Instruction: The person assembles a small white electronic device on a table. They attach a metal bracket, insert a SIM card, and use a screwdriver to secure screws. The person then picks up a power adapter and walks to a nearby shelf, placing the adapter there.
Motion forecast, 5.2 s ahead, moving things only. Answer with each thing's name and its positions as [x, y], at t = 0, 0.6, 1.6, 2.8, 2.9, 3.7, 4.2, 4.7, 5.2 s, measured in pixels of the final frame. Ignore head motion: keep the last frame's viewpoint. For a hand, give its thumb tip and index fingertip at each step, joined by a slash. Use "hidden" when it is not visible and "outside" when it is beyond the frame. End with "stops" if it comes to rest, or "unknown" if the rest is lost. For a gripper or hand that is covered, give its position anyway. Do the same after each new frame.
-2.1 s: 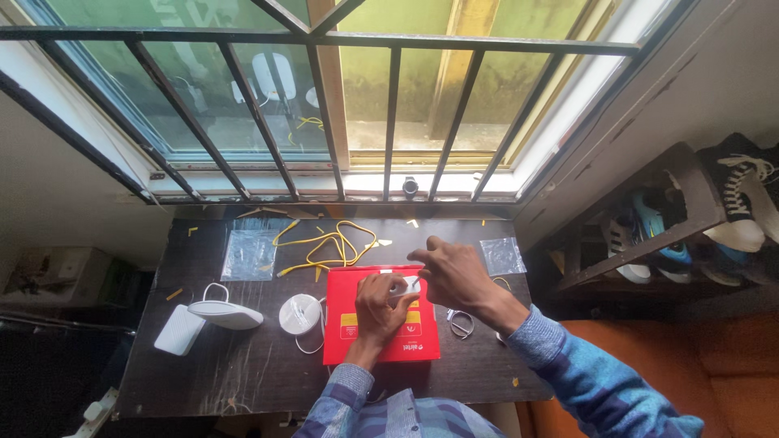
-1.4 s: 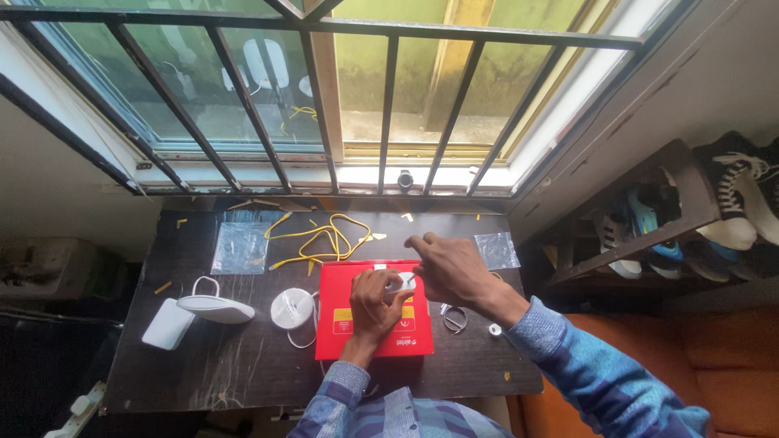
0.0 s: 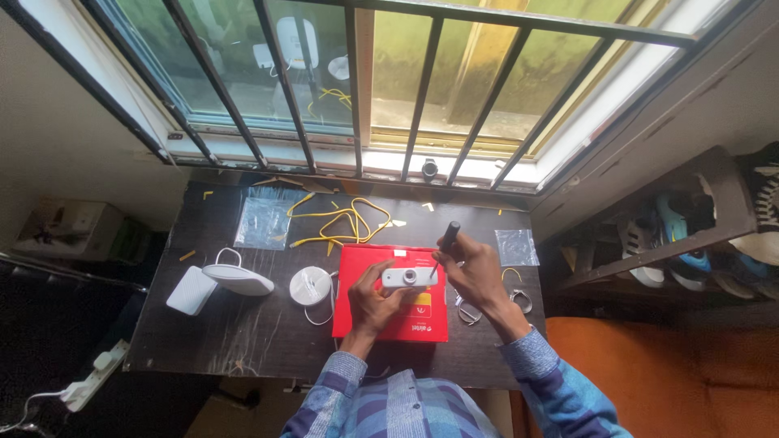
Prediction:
black-handled screwdriver: [446, 243] [417, 239] [402, 239] [396, 253] stops
left hand: [409, 286]/[392, 260] [391, 282]/[386, 245] [394, 278]/[390, 245] [397, 277]/[375, 241] [397, 277]/[376, 245] [398, 276]/[381, 258] [404, 281]/[393, 259] stops
right hand: [436, 254]/[440, 246] [406, 247]/[409, 239] [391, 251]/[390, 218] [388, 250]/[383, 222] [385, 248]/[386, 221] [381, 249]/[386, 228] [390, 266]/[379, 232] [388, 263]/[386, 227] [392, 268]/[380, 240]

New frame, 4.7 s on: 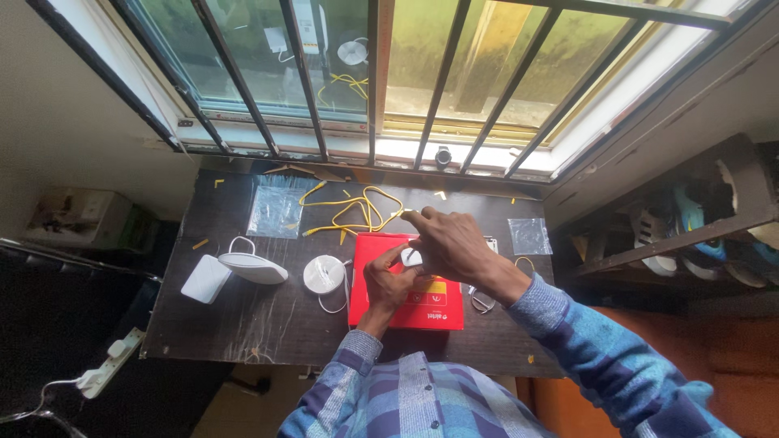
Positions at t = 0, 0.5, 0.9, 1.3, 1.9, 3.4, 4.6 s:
white rectangular Airtel device: [414, 259] [416, 259] [412, 260] [417, 259] [413, 262] [395, 274] [357, 277]
black-handled screwdriver: [417, 245] [417, 244] [415, 246] [416, 244] [414, 247] [451, 277] [422, 296]
left hand: [427, 268]/[411, 243] [427, 266]/[413, 243] [424, 268]/[412, 244] [427, 269]/[413, 247] [424, 271]/[416, 250] [416, 282]/[421, 266] [386, 289]/[390, 278]
right hand: [410, 251]/[407, 215] [414, 257]/[402, 228] [410, 251]/[406, 219] [413, 263]/[398, 220] [409, 246]/[398, 203] [452, 280]/[450, 275] [429, 309]/[407, 286]

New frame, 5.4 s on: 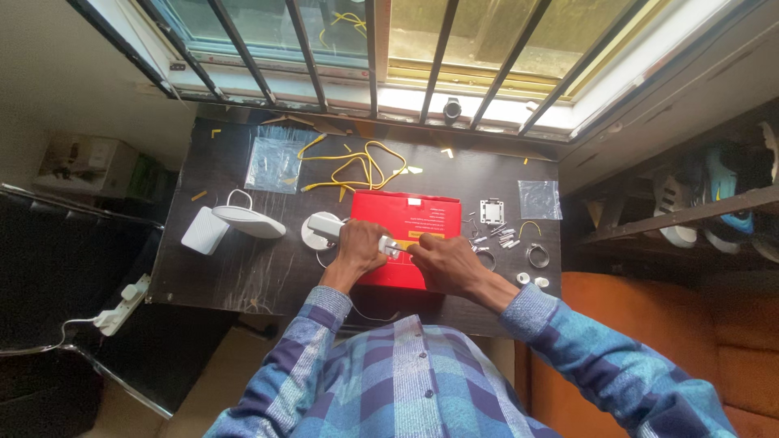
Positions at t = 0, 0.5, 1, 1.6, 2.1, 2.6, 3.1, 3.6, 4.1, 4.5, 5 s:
white rectangular Airtel device: [353, 235] [353, 235] [353, 235] [353, 234] [368, 228] [372, 232] stops
black-handled screwdriver: [414, 253] [414, 251] [416, 253] [417, 255] [431, 244] [435, 248] [435, 242] [432, 251] [433, 255] stops
left hand: [388, 251]/[389, 239] [383, 247]/[389, 236] [383, 247]/[388, 238] [383, 247]/[388, 237] [367, 234]/[379, 218] [379, 237]/[391, 225] [381, 238]/[391, 225] [387, 241]/[392, 230] stops
right hand: [417, 259]/[414, 253] [414, 256]/[410, 251] [414, 254]/[411, 249] [414, 251]/[411, 256] [433, 248]/[431, 241] [434, 253]/[430, 245] [433, 250]/[435, 242] [432, 259]/[428, 249] [429, 259]/[427, 253] [433, 263]/[438, 250] [425, 260]/[425, 254]

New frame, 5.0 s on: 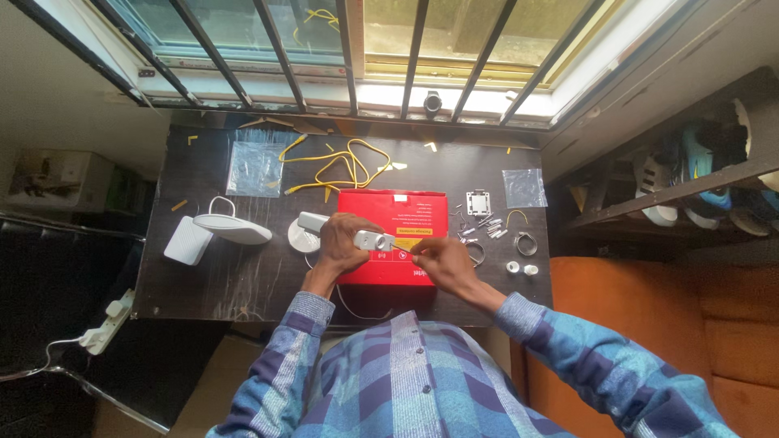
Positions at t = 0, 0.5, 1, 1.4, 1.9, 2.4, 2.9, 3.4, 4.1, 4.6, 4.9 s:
white rectangular Airtel device: [355, 235] [352, 229] [395, 236] [407, 253] [403, 249] [403, 233] [401, 233] [405, 231] stops
black-handled screwdriver: [420, 255] [423, 237] [440, 223] [449, 241] [447, 237] [447, 228] [445, 230] [447, 246] [460, 257] [458, 247] [453, 244]
left hand: [378, 243]/[382, 234] [353, 237]/[359, 217] [404, 246]/[403, 226] [399, 265]/[414, 245] [397, 262]/[413, 242] [403, 246]/[401, 226] [406, 246]/[401, 226] [402, 225]/[401, 219] [418, 236]/[404, 220] [406, 244]/[401, 226] [414, 235]/[400, 221]
right hand: [414, 256]/[413, 251] [415, 242]/[413, 238] [429, 227]/[419, 222] [428, 247]/[430, 248] [418, 241]/[428, 245] [422, 235]/[427, 222] [420, 240]/[425, 223] [450, 236]/[434, 216] [452, 267]/[462, 261] [451, 255]/[460, 248] [445, 248]/[446, 248]

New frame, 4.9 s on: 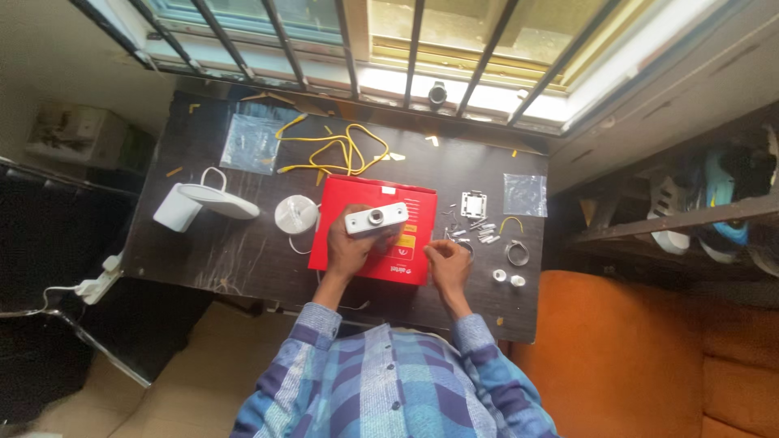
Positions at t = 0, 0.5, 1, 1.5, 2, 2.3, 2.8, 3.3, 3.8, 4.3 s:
white rectangular Airtel device: [376, 221] [354, 211] [357, 204] [361, 223] [367, 223] [358, 218] stops
left hand: [387, 231]/[375, 214] [346, 202]/[344, 198] [326, 205]/[343, 198] [345, 240]/[360, 219] [353, 240]/[346, 213] [349, 237]/[336, 212] [348, 237]/[341, 227] [320, 207]/[332, 236] [394, 245]/[398, 233] [429, 268]/[429, 248]
right hand: [427, 247]/[429, 247] [395, 230]/[372, 250] [375, 223]/[367, 222] [391, 217]/[379, 219] [373, 238]/[371, 226] [368, 233]/[376, 215] [370, 233]/[374, 232] [406, 247]/[403, 256] [427, 265]/[441, 243] [454, 291]/[459, 268]

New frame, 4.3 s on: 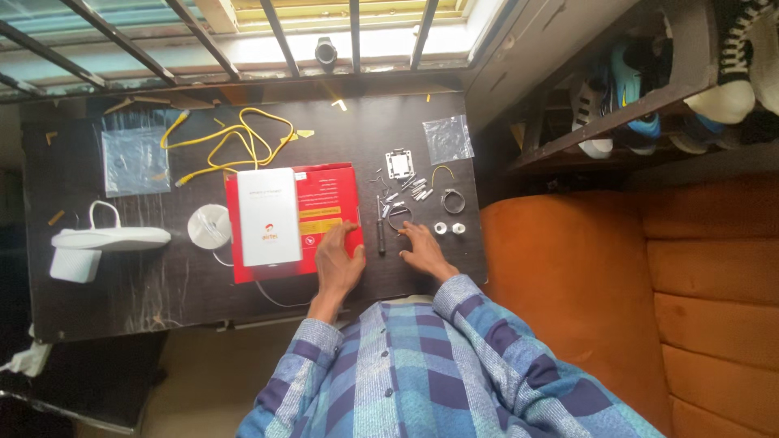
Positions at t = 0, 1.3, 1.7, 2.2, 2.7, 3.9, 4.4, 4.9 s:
coiled white cable: [209, 226] [209, 226] [209, 226] [209, 226] [209, 226] [190, 245] [217, 237] [196, 243]
left hand: [361, 247]/[355, 227] [352, 251]/[358, 239] [358, 253]/[362, 245] [337, 271]/[336, 265] [227, 296]/[225, 290] [186, 270]/[177, 258] [192, 294]/[189, 284] [178, 307]/[174, 298]
right hand: [402, 255]/[401, 231] [389, 256]/[380, 247] [408, 241]/[406, 236] [372, 237]/[371, 237] [240, 300]/[235, 296] [197, 248]/[203, 230] [225, 237]/[230, 207] [188, 257]/[189, 227]

